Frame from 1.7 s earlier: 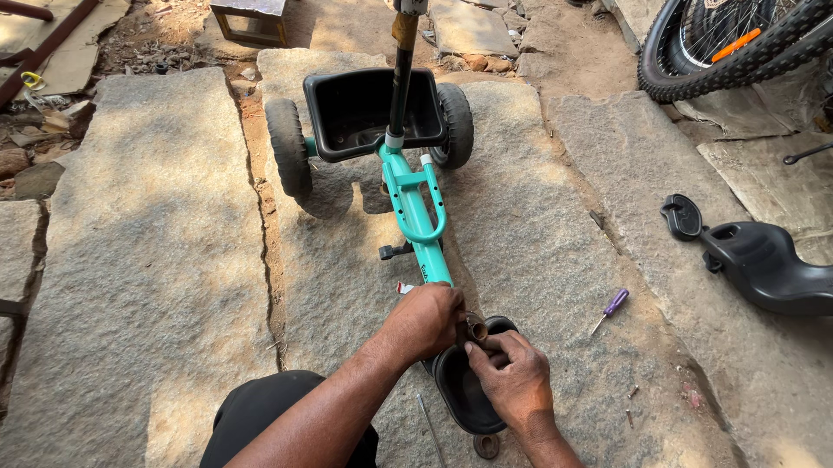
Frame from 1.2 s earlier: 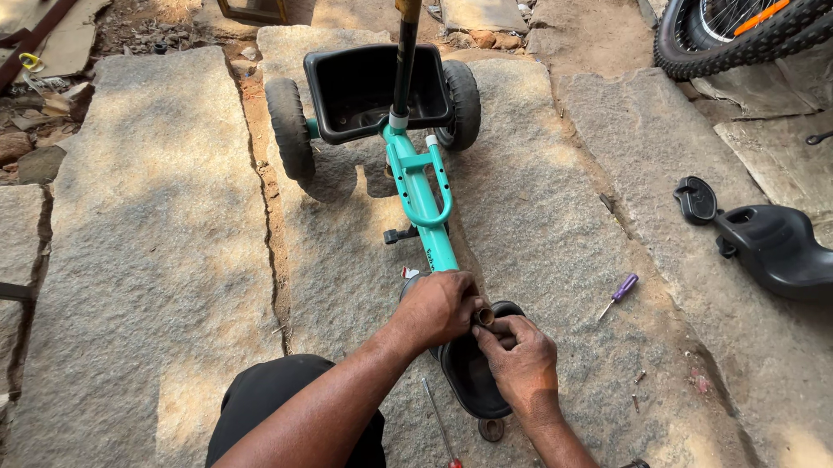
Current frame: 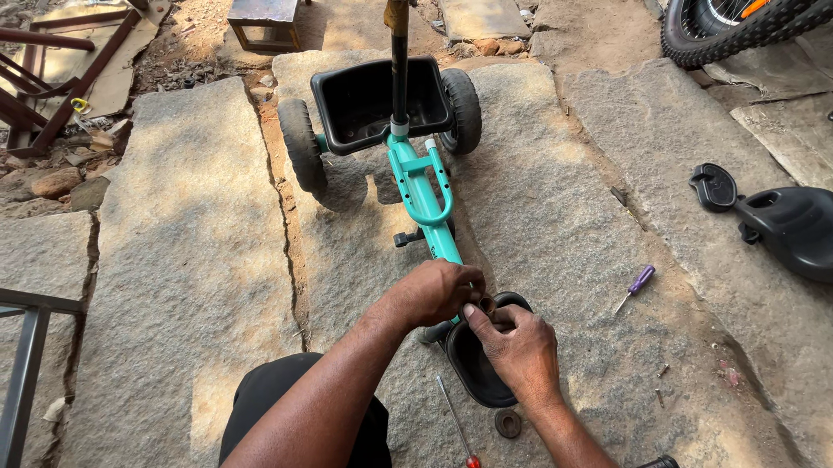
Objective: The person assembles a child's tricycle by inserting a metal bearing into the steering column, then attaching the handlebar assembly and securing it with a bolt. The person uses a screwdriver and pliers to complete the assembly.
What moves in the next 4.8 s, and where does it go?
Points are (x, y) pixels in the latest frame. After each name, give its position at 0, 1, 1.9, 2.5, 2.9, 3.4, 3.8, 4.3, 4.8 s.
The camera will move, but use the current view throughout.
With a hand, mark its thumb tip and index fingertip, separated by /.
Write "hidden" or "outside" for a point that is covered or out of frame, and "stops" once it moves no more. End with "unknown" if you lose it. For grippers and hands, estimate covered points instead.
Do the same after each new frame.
right hand: (470, 315)/(489, 328) (489, 327)/(493, 319) (484, 333)/(493, 324) (483, 327)/(491, 326) (487, 325)/(498, 325) stops

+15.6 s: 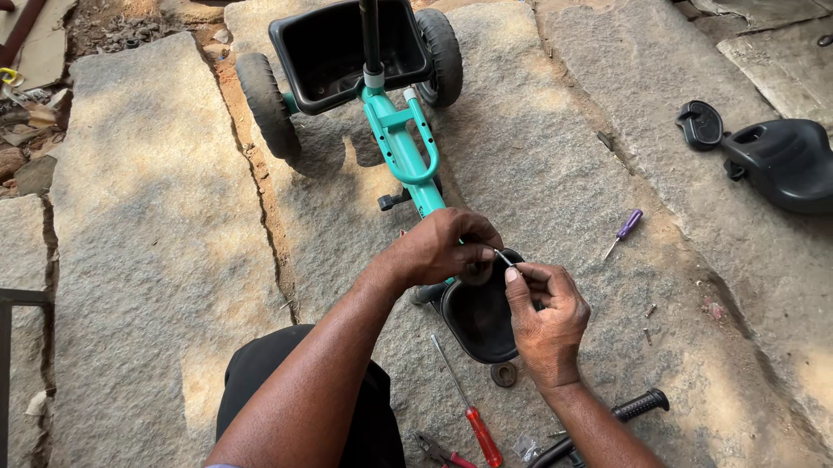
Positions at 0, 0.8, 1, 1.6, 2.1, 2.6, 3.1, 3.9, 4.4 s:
teal tricycle: (410, 169) (416, 173) (420, 169) (411, 178) (417, 189) (419, 170) stops
rusty metal bearing ring: (504, 373) (504, 373) (504, 373) (504, 373) (504, 373) (548, 239) (479, 263) (495, 262) (489, 271)
silver bolt: (505, 259) (509, 261) (508, 257) hidden hidden (625, 279) (637, 321) (654, 380) (654, 380)
left hand: (492, 260)/(497, 247) (501, 242)/(506, 223) (517, 242)/(513, 229) (496, 255)/(504, 220) (484, 243)/(482, 226) (488, 264)/(485, 250) (498, 254)/(489, 250) (485, 297)/(506, 246) (489, 291)/(506, 247)
right hand: (511, 276)/(520, 272) (514, 267)/(513, 268) (515, 264)/(514, 264) (526, 262)/(527, 262) (525, 394)/(548, 386) (562, 260)/(580, 243) (478, 291)/(495, 244) (593, 301)/(607, 298) outside/(456, 464)

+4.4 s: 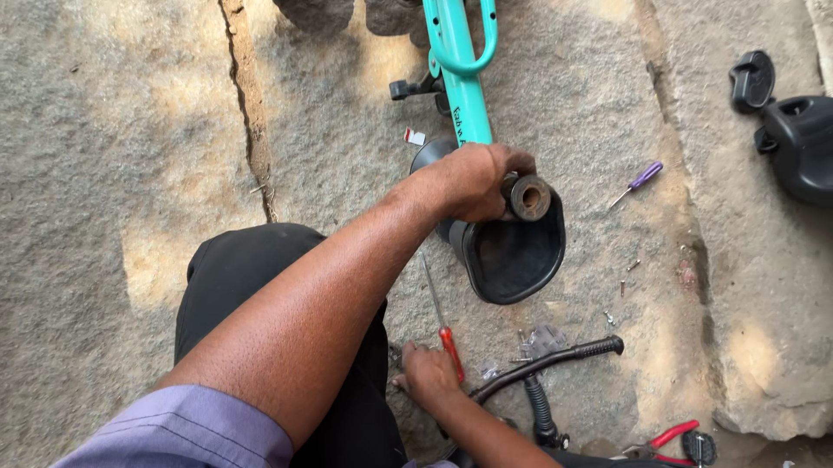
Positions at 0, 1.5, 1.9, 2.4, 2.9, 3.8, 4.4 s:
rusty metal bearing ring: (530, 198) (528, 201) (530, 207) (519, 204) (516, 200) (513, 201) (515, 193)
red-handled combination pliers: (406, 361) (682, 226) (676, 232) (563, 227) (690, 208) (557, 223) (619, 208)
left hand: (502, 214)/(530, 170) (514, 231)/(528, 161) (509, 222)/(519, 171) (514, 208)/(521, 162) (503, 205)/(512, 162) (510, 198)/(499, 147) (515, 190)/(493, 143)
right hand: (391, 382)/(413, 360) (618, 245)/(601, 239) (612, 236)/(599, 231) (534, 250)/(538, 260) (613, 216)/(597, 219) (534, 240)/(529, 258) (570, 214)/(558, 222)

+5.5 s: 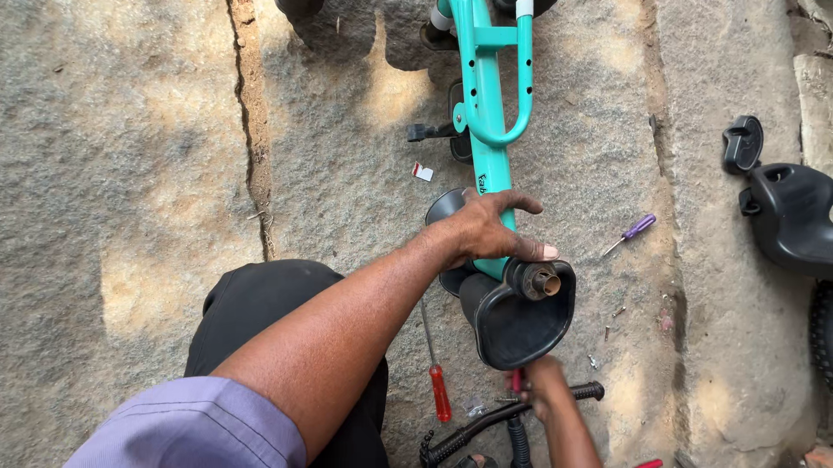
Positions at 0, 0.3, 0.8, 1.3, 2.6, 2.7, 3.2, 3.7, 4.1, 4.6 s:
teal tricycle: (489, 127) (486, 124) (491, 127) (497, 132) (523, 114) (521, 116) (510, 105) (501, 136) (503, 153) (497, 135)
rusty metal bearing ring: (539, 279) (538, 272) (538, 261) (537, 260) (523, 241) (529, 245) (552, 248) (544, 245) (544, 247) (540, 241)
red-handled combination pliers: (517, 380) (496, 371) (472, 336) stops
black handlebar assembly: (512, 411) (512, 411) (512, 411) (512, 411) (512, 411) (512, 411) (512, 411) (512, 411) (512, 411) (597, 356)
silver bolt: (592, 361) (592, 361) (592, 361) (592, 361) hidden hidden (640, 245) (575, 346) hidden hidden
left hand: (549, 263)/(534, 211) (548, 254)/(534, 197) (536, 227)/(514, 187) (529, 230)/(508, 198) (515, 265)/(537, 232) (521, 264)/(540, 230) (542, 280)/(568, 240) (529, 267)/(550, 236) (538, 265)/(558, 242) (536, 263)/(561, 233)
right hand: (520, 354)/(508, 365) (476, 362)/(475, 378) (551, 355)/(553, 353) (521, 386)/(515, 379) (575, 325)/(578, 327) (577, 316)/(581, 318) (650, 237)/(644, 230) (575, 347)/(577, 342) (520, 412)/(538, 409) (578, 370)/(582, 366)

